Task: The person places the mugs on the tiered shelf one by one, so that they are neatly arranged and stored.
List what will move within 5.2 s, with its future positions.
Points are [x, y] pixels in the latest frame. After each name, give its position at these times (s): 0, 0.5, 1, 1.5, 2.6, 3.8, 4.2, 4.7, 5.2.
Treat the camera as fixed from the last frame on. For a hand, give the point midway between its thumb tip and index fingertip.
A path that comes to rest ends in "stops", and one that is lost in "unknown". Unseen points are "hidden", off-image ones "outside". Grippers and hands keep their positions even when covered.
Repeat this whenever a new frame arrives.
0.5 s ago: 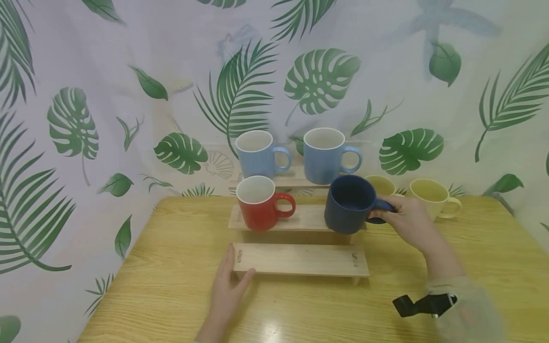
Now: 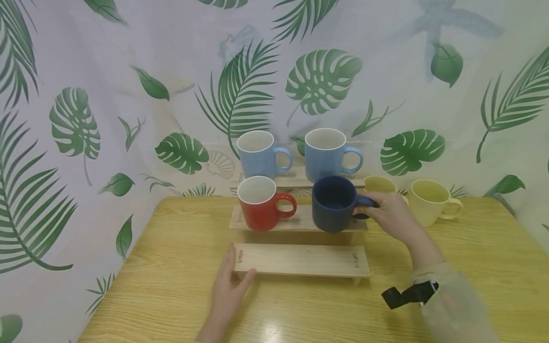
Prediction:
pale yellow mug: [379, 186] [379, 186] [379, 186] [379, 186] [379, 186] [376, 200] [376, 201] [378, 210] [384, 217]
right hand: [354, 201] [348, 199] [346, 200] [351, 200] [385, 188] [384, 212] [383, 212] [387, 223] [393, 224]

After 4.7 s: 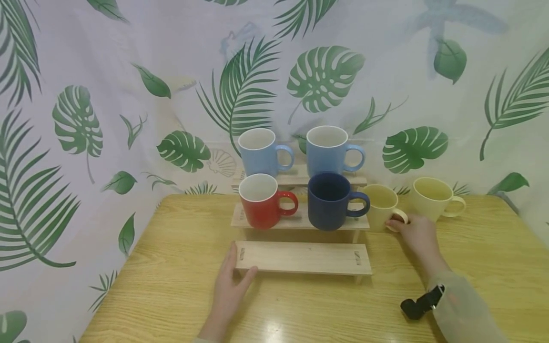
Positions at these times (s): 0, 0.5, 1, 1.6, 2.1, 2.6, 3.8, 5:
pale yellow mug: [380, 207] [387, 214] [404, 222] [397, 258] [341, 263] [295, 253] [265, 249] [263, 249]
right hand: [389, 221] [394, 222] [414, 233] [412, 264] [363, 263] [321, 252] [295, 246] [295, 242]

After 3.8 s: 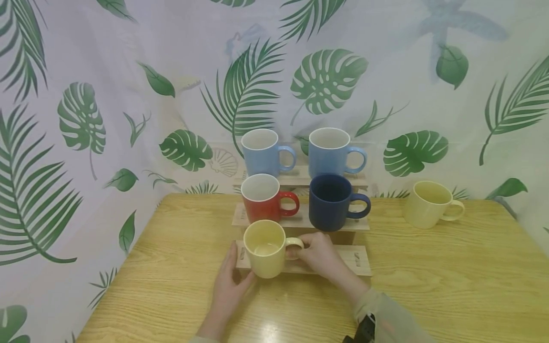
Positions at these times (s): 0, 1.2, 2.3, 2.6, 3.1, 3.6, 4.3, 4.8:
right hand: [295, 246] [296, 243] [344, 251] [344, 251] [362, 243] [424, 201] [437, 200] [435, 208]

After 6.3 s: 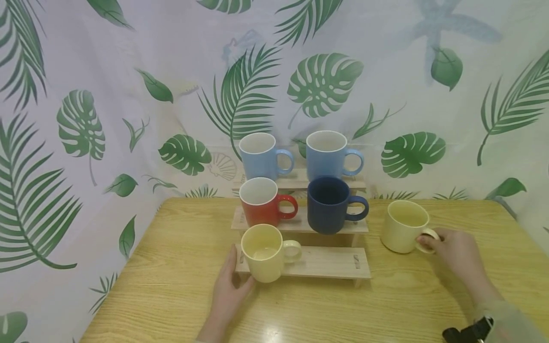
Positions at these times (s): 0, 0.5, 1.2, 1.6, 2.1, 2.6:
pale yellow mug: [404, 226] [403, 234] [375, 251] [352, 257] [334, 259] [331, 256]
right hand: [419, 235] [420, 242] [397, 254] [375, 256] [359, 255] [355, 253]

